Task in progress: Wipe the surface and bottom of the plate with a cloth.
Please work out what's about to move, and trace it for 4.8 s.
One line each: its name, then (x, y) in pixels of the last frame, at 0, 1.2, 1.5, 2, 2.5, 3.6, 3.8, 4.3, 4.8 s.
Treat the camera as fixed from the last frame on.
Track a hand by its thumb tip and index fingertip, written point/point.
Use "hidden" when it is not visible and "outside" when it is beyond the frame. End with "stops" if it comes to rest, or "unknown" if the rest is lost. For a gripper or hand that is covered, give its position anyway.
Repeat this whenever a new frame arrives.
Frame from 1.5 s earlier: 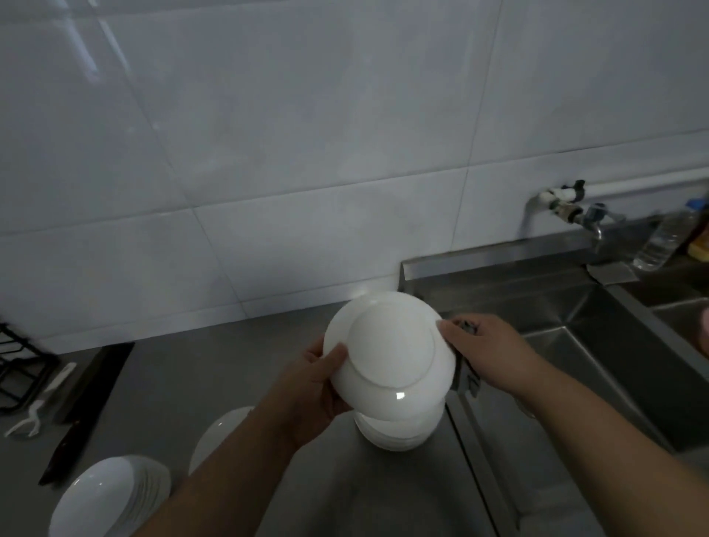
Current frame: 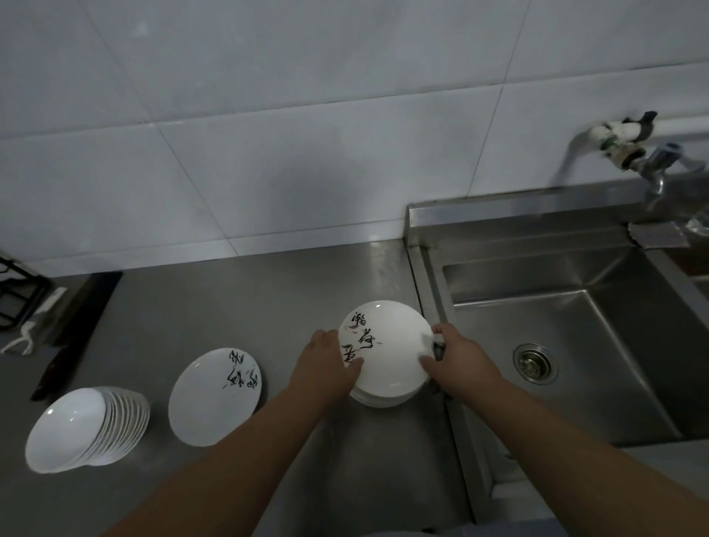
white plate with black calligraphy: (215, 396) (218, 397) (225, 376) (275, 399) (304, 446) (298, 441) stops
gray cloth: (439, 345) (269, 394) (290, 383) (335, 411) (360, 458) (308, 420) (294, 448) (314, 457) (325, 417)
left hand: (360, 358)/(340, 338) (194, 420)/(180, 411) (195, 394)/(186, 372) (237, 414)/(234, 388) (266, 463)/(265, 433) (274, 477)/(262, 426) stops
right hand: (421, 357)/(431, 335) (253, 398)/(271, 378) (268, 384)/(287, 361) (312, 416)/(332, 389) (341, 463)/(359, 443) (294, 478)/(307, 425) (289, 526)/(296, 464) outside/(312, 464) (305, 473)/(325, 411)

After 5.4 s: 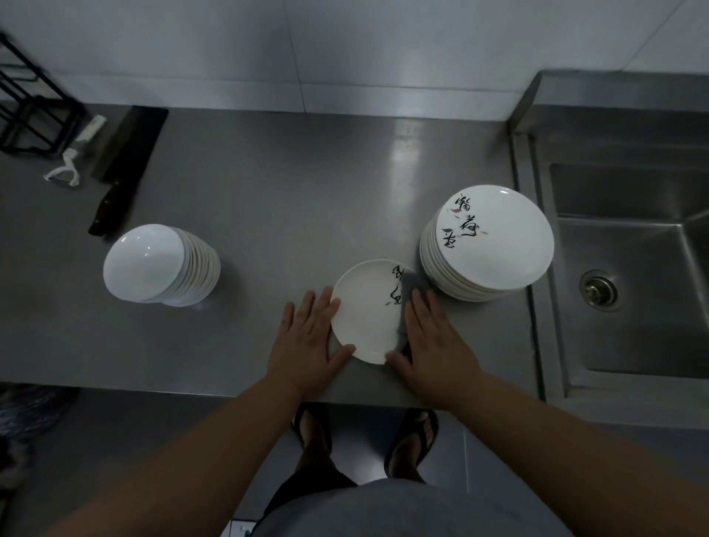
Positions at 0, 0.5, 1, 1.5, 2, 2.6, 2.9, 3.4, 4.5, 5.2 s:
white plate with black calligraphy: (382, 311) (383, 310) (374, 307) (368, 300) (374, 291) (365, 304) (365, 304) (365, 300) (377, 36) outside
gray cloth: (412, 304) (419, 323) (405, 313) (406, 290) (410, 287) (397, 320) (395, 350) (406, 338) outside outside
left hand: (350, 346)/(335, 300) (357, 352)/(341, 340) (368, 355)/(353, 329) (357, 350)/(356, 339) (341, 336)/(336, 312) (354, 353)/(343, 341) (353, 352)/(341, 328) (341, 306)/(312, 290) outside outside
right hand: (388, 351)/(410, 302) (390, 371)/(409, 322) (387, 346)/(399, 309) (394, 328)/(403, 288) (390, 324)/(408, 286) (383, 370)/(389, 350) (383, 336)/(402, 351) (392, 299)/(406, 307) outside (337, 124)/outside

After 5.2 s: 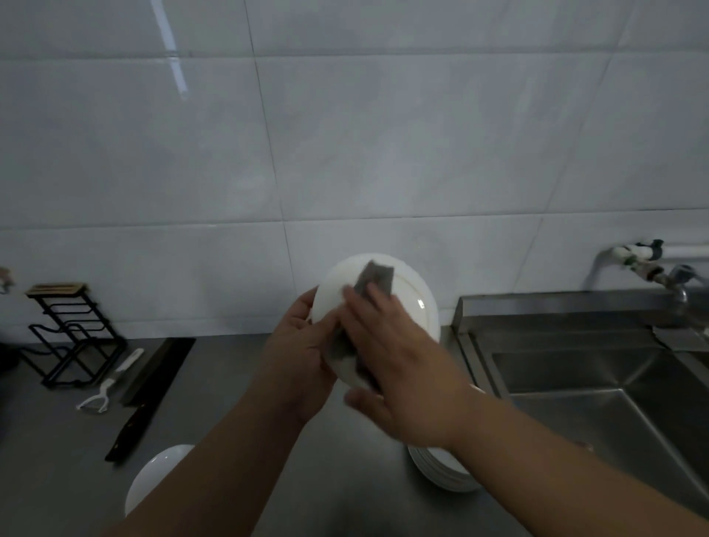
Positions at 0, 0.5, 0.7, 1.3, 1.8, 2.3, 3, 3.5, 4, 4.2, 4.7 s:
white plate with black calligraphy: (377, 319) (385, 316) (406, 343) (378, 287) (385, 313) (400, 303) (396, 294) (401, 305) (404, 291) (418, 313) (466, 430)
gray cloth: (363, 308) (432, 305) (425, 269) (445, 271) (439, 288) (461, 318) (458, 268) (446, 257) (449, 303) (475, 305) (571, 479)
left hand: (340, 311)/(342, 287) (340, 307)/(344, 277) (369, 323)/(374, 292) (338, 291)/(333, 260) (346, 301)/(355, 276) (370, 307)/(364, 277) (362, 302)/(363, 274) (376, 305)/(378, 273) (389, 303)/(377, 273) (405, 321)/(395, 290) (439, 408)/(438, 402)
right hand: (343, 384)/(348, 306) (433, 335)/(422, 306) (444, 294)/(423, 233) (433, 301)/(450, 247) (425, 323)/(436, 266) (440, 323)/(464, 277) (442, 289)/(464, 242) (454, 282)/(447, 249) (406, 357)/(435, 296) (451, 337)/(466, 293) (520, 410)/(535, 438)

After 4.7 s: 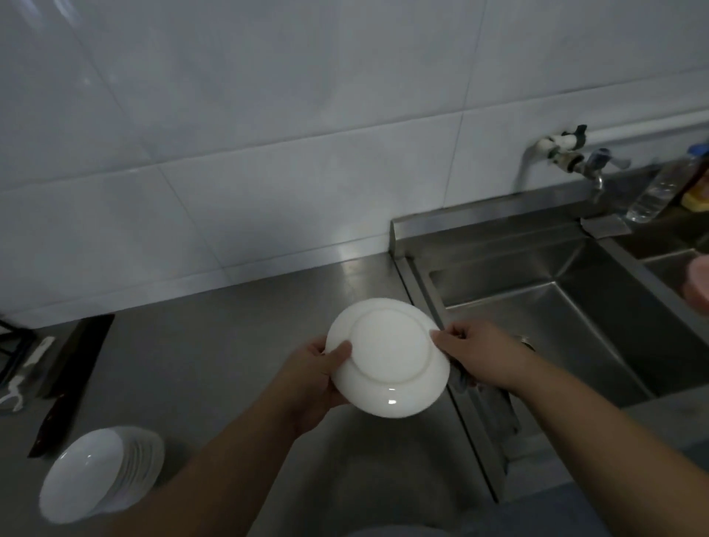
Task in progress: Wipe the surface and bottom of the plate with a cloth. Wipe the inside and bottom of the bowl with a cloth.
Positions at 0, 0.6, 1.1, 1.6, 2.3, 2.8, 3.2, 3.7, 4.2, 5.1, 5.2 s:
white plate with black calligraphy: (388, 357) (406, 351) (401, 343) (392, 346) (401, 340) stops
gray cloth: (479, 385) (482, 375) (467, 361) (444, 333) (364, 349) (202, 460) (139, 478) (184, 490) (308, 516) (255, 483) (263, 490)
small white bowl: (82, 475) (82, 475) (82, 475) (82, 475) (82, 475) (99, 467) (109, 466) (156, 453) (278, 481) (278, 473) (282, 479)
left hand: (350, 344)/(354, 337) (374, 349)/(358, 363) (354, 339)/(349, 336) (357, 345)/(344, 338) (269, 394)/(256, 388) (46, 488)/(37, 476) (52, 496)/(48, 475) (98, 482)/(87, 456) (243, 504)/(238, 478) (240, 493)/(245, 477) (241, 487)/(247, 476)
right hand: (433, 330)/(448, 353) (452, 328)/(461, 350) (445, 332)/(450, 326) (428, 337)/(433, 328) (343, 352)/(345, 328) (139, 441)/(157, 410) (100, 471)/(116, 427) (156, 462)/(166, 422) (283, 495)/(293, 453) outside/(262, 497) outside/(287, 503)

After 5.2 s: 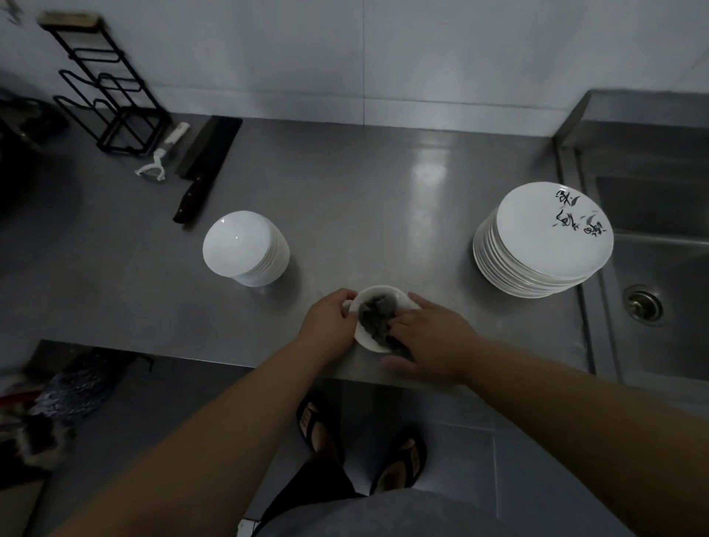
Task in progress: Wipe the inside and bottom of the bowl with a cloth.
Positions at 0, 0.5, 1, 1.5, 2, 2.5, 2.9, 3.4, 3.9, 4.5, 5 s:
gray cloth: (379, 317) (381, 309) (381, 309) (389, 307) (381, 304) (408, 308) (419, 288) (421, 168) (472, 40) outside outside
small white bowl: (383, 318) (385, 324) (374, 322) (377, 323) (371, 322) (360, 296) (367, 237) (394, 95) (359, 59) (404, 82) (392, 110)
left hand: (356, 308)/(361, 301) (360, 300)/(372, 293) (354, 316)/(360, 311) (361, 327)/(357, 319) (357, 309)/(353, 311) (337, 295)/(333, 302) (338, 221)/(338, 226) (324, 92)/(345, 86) (309, 51)/(336, 24) (374, 9)/outside (374, 32)/(423, 32)
right hand: (382, 356)/(392, 336) (400, 360)/(395, 322) (392, 379)/(382, 330) (382, 375)/(377, 319) (383, 363)/(378, 323) (412, 300)/(414, 304) (409, 226)/(413, 241) (469, 96)/(449, 126) (496, 33)/outside outside (407, 13)/outside

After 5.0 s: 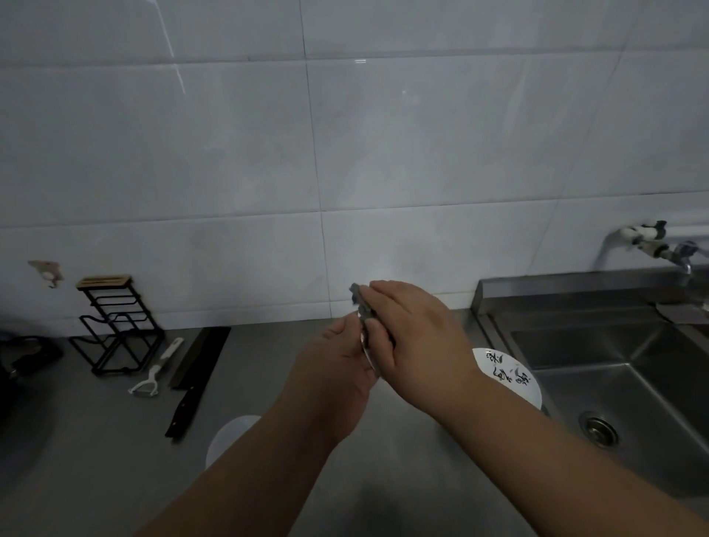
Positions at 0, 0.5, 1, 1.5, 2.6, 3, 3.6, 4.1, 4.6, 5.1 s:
gray cloth: (361, 301) (398, 309) (394, 332) (443, 458) (451, 436) (423, 426) (284, 444) (273, 445) (331, 474) (387, 507)
small white bowl: (371, 349) (388, 344) (378, 348) (388, 423) (416, 430) stops
small white bowl: (233, 442) (233, 442) (233, 442) (233, 442) (233, 442) (233, 442) (243, 449) (242, 451) (296, 468) (348, 506)
left hand: (356, 317)/(379, 309) (346, 327)/(369, 320) (351, 345)/(370, 337) (355, 403)/(370, 405) (401, 428)/(400, 421) (378, 427)/(367, 409) (215, 460)/(199, 443) (215, 464)/(208, 462) (268, 479)/(262, 471) (325, 518)/(319, 504)
right hand: (374, 315)/(366, 287) (417, 308)/(398, 291) (394, 346)/(390, 305) (421, 410)/(432, 444) (441, 442)/(443, 431) (411, 430)/(412, 422) (261, 444)/(272, 432) (257, 453)/(271, 428) (316, 476)/(326, 450) (371, 510)/(383, 479)

